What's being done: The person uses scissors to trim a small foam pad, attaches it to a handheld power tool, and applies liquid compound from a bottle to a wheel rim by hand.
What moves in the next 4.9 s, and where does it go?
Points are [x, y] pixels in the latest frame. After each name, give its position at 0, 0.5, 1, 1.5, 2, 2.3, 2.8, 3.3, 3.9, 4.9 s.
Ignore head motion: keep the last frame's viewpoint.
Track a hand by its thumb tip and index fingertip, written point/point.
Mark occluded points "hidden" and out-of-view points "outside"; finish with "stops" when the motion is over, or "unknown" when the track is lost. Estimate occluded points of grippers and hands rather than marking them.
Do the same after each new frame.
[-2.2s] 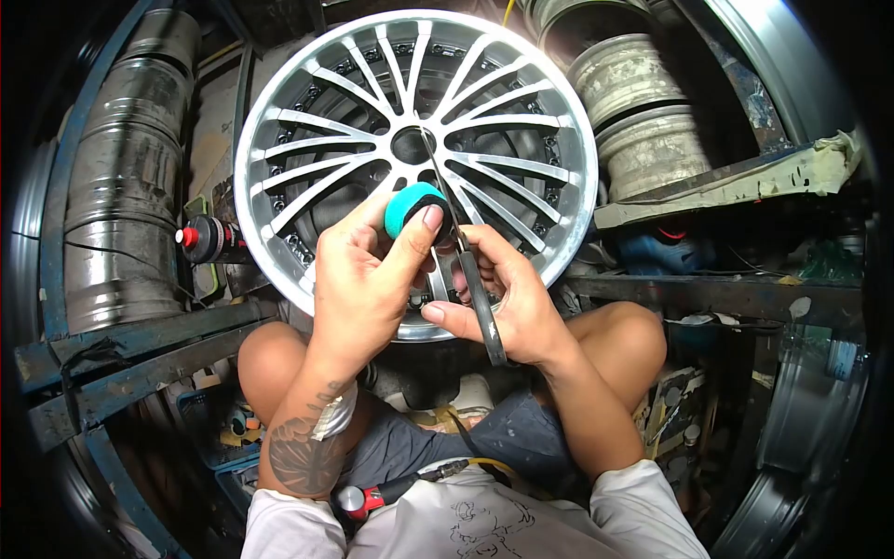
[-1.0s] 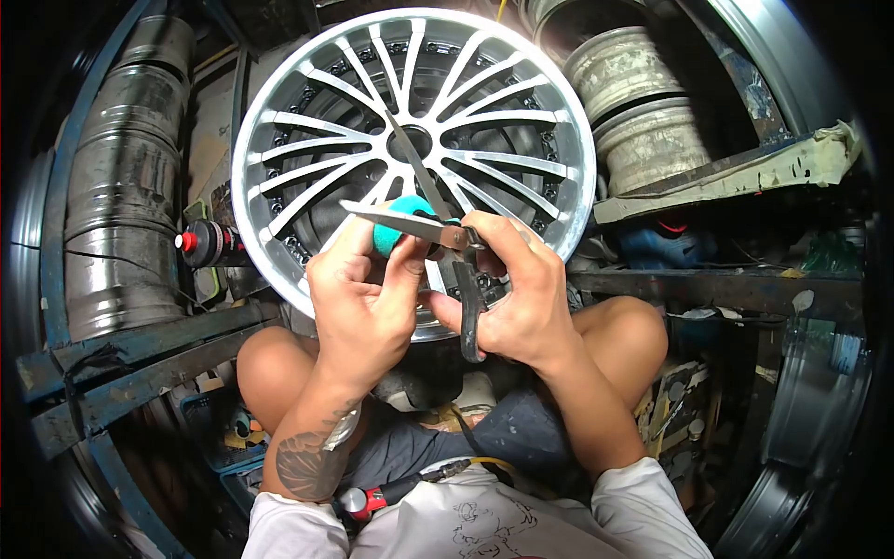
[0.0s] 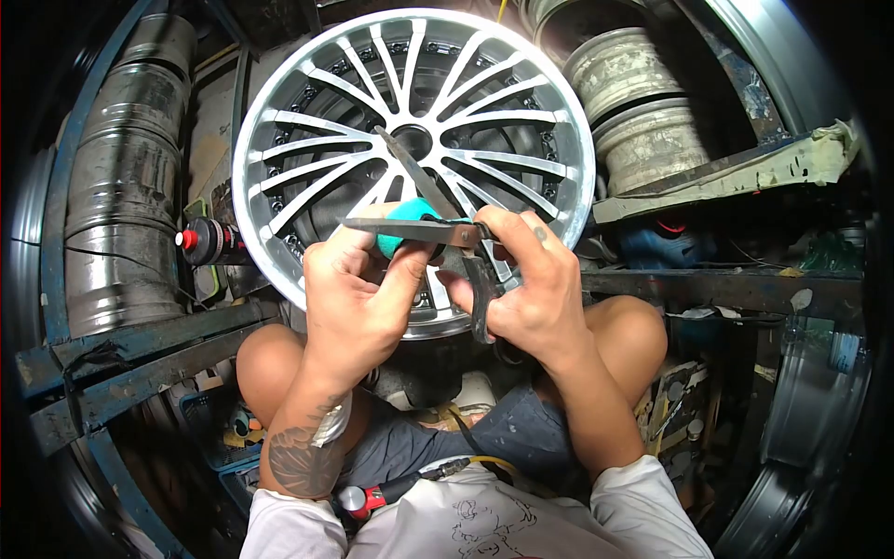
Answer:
left hand: [423, 249]/[430, 221] [424, 242]/[436, 218] [437, 213]/[440, 203] [431, 223]/[439, 211] [436, 231]/[439, 205] [441, 219]/[438, 194] [440, 234]/[447, 225] [438, 239]/[442, 224] [440, 241]/[445, 226] [433, 258]/[441, 242]
right hand: [461, 282]/[481, 218] [449, 287]/[470, 221] [434, 302]/[454, 245] [449, 291]/[466, 229] [454, 286]/[469, 230] [448, 292]/[463, 235] [463, 286]/[481, 219] [465, 285]/[483, 219] [460, 292]/[478, 223] [450, 307]/[476, 231]

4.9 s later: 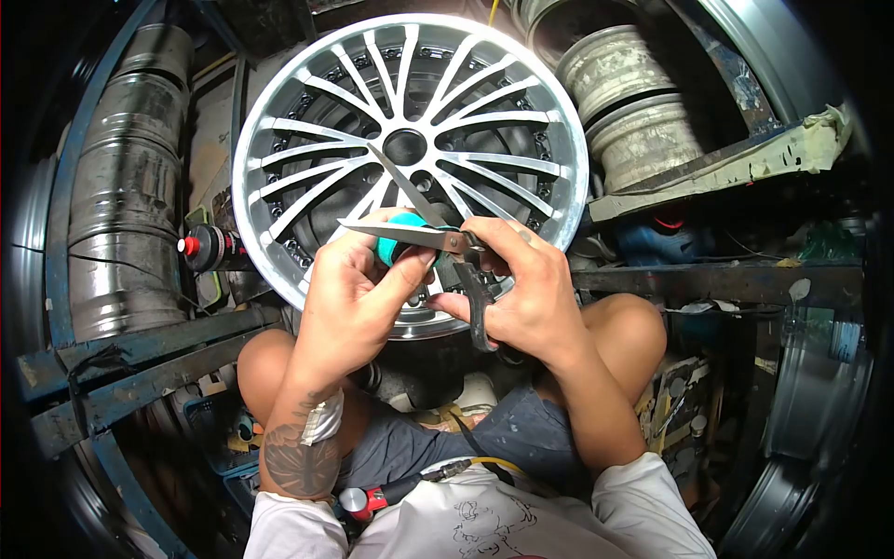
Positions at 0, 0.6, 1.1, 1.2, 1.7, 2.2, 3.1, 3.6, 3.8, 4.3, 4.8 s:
small teal foam pad: [408, 240] [410, 244] [411, 239] [415, 227] [411, 214] [407, 216] [415, 223] [411, 234] [405, 238] [407, 248] [403, 250]
left hand: [425, 257]/[432, 242] [426, 265]/[436, 242] [426, 255]/[431, 230] [432, 230]/[431, 192] [413, 207]/[400, 173] [420, 232]/[409, 192] [429, 239]/[418, 185] [431, 245]/[409, 218] [428, 246]/[400, 225] [427, 247]/[414, 215] [420, 249]/[412, 228]
right hand: [444, 306]/[467, 231] [443, 313]/[467, 232] [439, 319]/[465, 236] [436, 319]/[462, 243] [418, 321]/[428, 256] [439, 287]/[469, 219] [447, 299]/[474, 224] [455, 301]/[479, 232] [452, 304]/[477, 230] [460, 310]/[472, 243] [451, 315]/[465, 237]

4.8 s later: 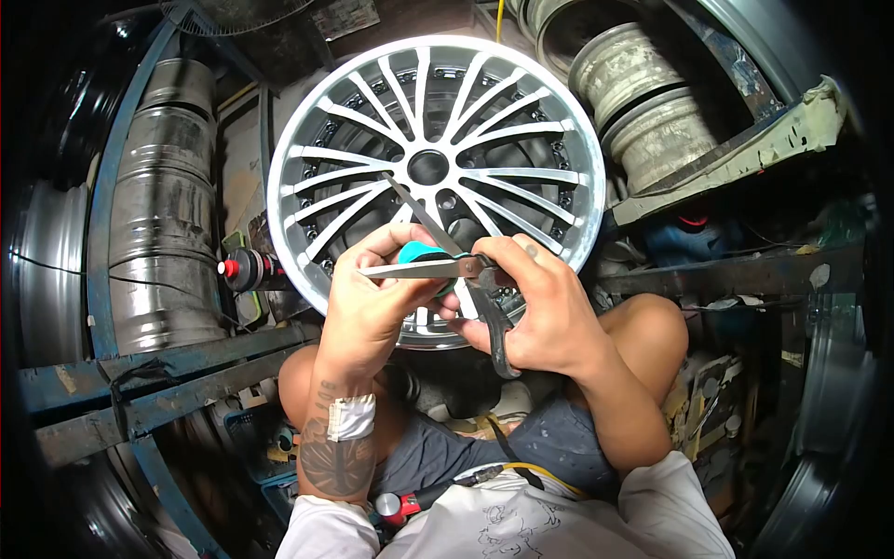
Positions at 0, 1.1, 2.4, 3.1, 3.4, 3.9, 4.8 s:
left hand: [438, 264]/[432, 245] [437, 280]/[430, 248] [427, 267]/[427, 224] [432, 260]/[439, 239] [434, 261]/[440, 251] [430, 266]/[440, 251] [433, 279]/[438, 260]
right hand: [474, 323]/[481, 251] [466, 321]/[477, 255] [454, 312]/[470, 251] [444, 334]/[459, 274] [450, 336]/[466, 272] [468, 320]/[481, 249] [466, 332]/[480, 257]

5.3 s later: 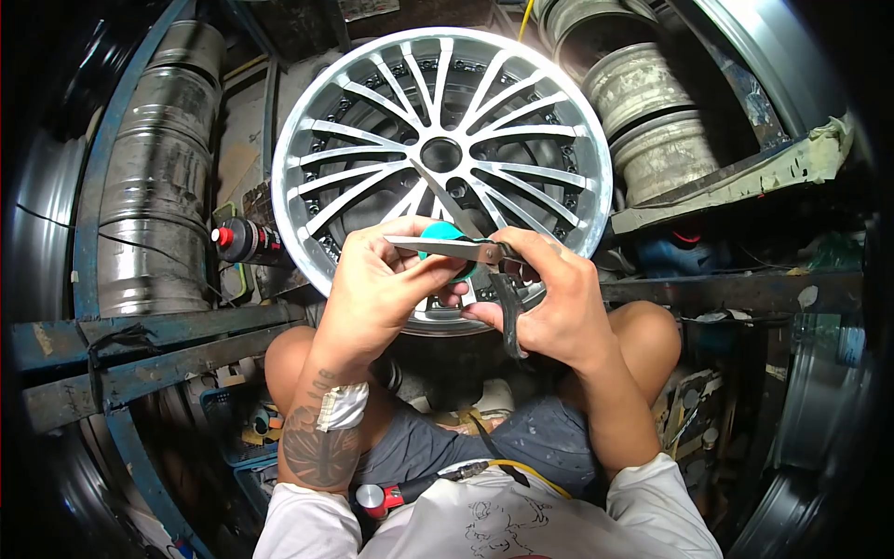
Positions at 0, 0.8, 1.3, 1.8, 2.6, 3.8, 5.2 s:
black-handled scissors: [487, 254] [481, 265] [482, 263] [482, 267] [487, 266] [469, 255] [481, 258]
small teal foam pad: [446, 247] [441, 260] [441, 264] [439, 272] [448, 275] [420, 229] [443, 252]
left hand: [460, 260]/[461, 243] [457, 273]/[462, 254] [455, 278]/[456, 263] [450, 285]/[455, 263] [462, 274]/[466, 247] [434, 223]/[434, 211] [455, 253]/[454, 234]
right hand: [479, 312]/[501, 237] [476, 328]/[498, 253] [480, 326]/[502, 249] [482, 335]/[503, 250] [489, 340]/[502, 251] [449, 331]/[458, 270] [468, 322]/[491, 255]

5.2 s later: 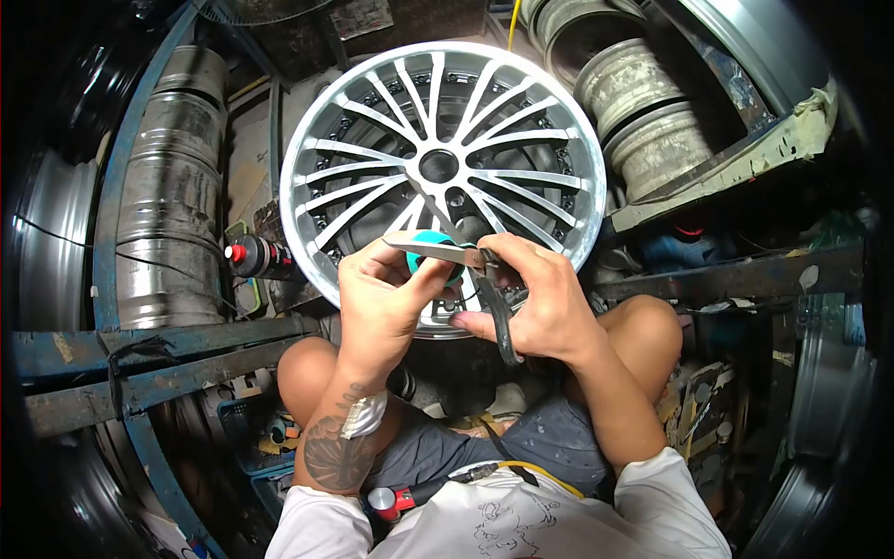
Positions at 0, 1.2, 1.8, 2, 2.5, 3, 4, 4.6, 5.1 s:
black-handled scissors: [472, 260] [480, 265] [546, 208] [550, 204] [558, 201] [567, 213] [537, 215] [684, 407] [706, 426]
small teal foam pad: [434, 256] [440, 267] [437, 227] [452, 227] [488, 251] [395, 229] [404, 234] [526, 348] [516, 343]
left hand: [445, 256]/[444, 239] [452, 269]/[451, 253] [443, 233]/[431, 182] [474, 256]/[447, 187] [500, 280]/[487, 202] [402, 227]/[410, 206] [420, 204]/[431, 200] [548, 354]/[541, 347] [526, 308]/[539, 307]
right hand: [462, 320]/[482, 256] [472, 327]/[488, 256] [503, 261]/[521, 230] [510, 245]/[516, 223] [519, 246]/[524, 219] [541, 283]/[535, 250] [521, 304]/[512, 218] [673, 433]/[703, 395] [706, 433]/[698, 435]

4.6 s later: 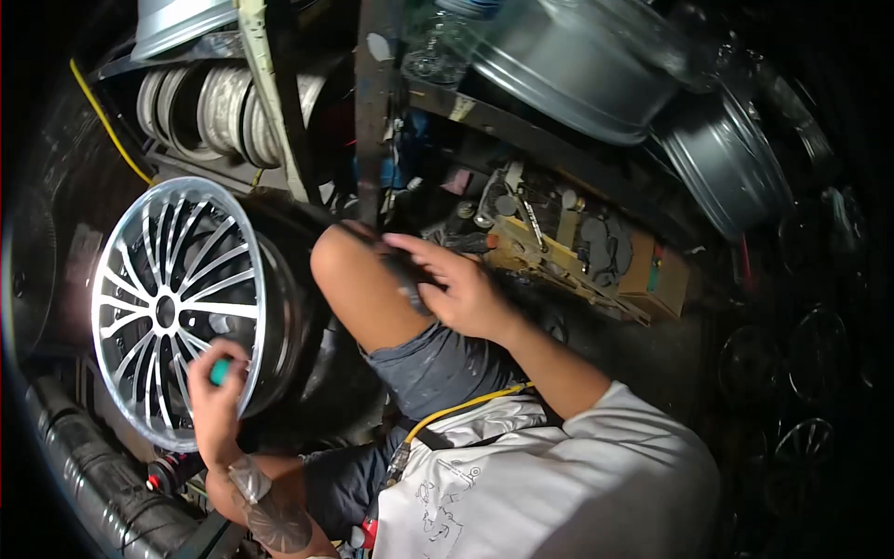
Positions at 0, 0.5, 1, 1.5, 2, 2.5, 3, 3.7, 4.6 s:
black-handled scissors: [395, 263] [547, 220] hidden hidden hidden hidden hidden hidden hidden
small teal foam pad: [225, 372] [228, 373] [222, 347] [204, 356] [210, 356] [220, 356] [302, 392] hidden [214, 364]
red pneumatic polisher: [369, 531] [369, 531] [369, 531] [387, 542] [331, 352] [284, 351] [288, 253] [299, 268] [254, 370]
left hand: [241, 361]/[240, 360] [203, 352]/[216, 341] [188, 347]/[207, 313] [179, 358]/[187, 327] [188, 364]/[197, 324] [200, 364]/[205, 322] [334, 373]/[305, 368] [325, 378]/[306, 375] [190, 375]/[202, 329]
right hand: [426, 285]/[394, 237] [553, 223]/[553, 231] [362, 468]/[362, 454] [408, 534]/[374, 525] [329, 402]/[320, 359] [283, 397]/[275, 356] [289, 289]/[280, 274] [293, 302]/[290, 287] [267, 413]/[256, 373]

